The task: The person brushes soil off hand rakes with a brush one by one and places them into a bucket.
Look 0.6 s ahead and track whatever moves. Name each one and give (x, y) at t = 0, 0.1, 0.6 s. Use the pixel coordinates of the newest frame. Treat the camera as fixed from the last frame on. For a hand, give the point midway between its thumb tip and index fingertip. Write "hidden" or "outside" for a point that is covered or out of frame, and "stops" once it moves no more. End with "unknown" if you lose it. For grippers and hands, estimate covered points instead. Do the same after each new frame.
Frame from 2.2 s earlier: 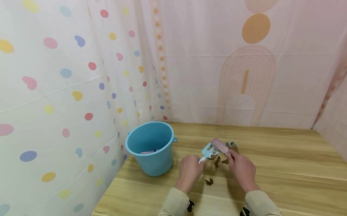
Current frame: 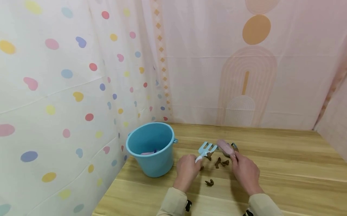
pink scrubbing brush: (227, 149) (225, 148) (216, 154)
right hand: (223, 153) (220, 153) (213, 158)

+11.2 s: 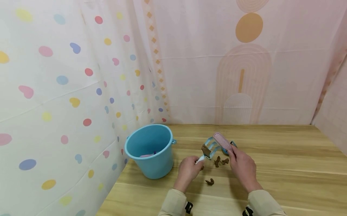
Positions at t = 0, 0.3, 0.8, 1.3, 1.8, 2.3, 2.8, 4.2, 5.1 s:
light blue hand rake with white handle: (207, 152) (207, 152) (207, 152) (208, 155) (212, 160) (213, 159) (210, 156) stops
pink scrubbing brush: (224, 142) (224, 143) (222, 143) (215, 148) (215, 151) (217, 150) (219, 147) (220, 149) (217, 151)
right hand: (221, 147) (221, 147) (220, 148) (213, 151) (212, 153) (215, 152) (216, 150) (218, 153) (214, 155)

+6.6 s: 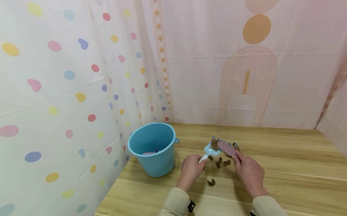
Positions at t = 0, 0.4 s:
pink scrubbing brush: (228, 149) (217, 151)
right hand: (226, 153) (216, 154)

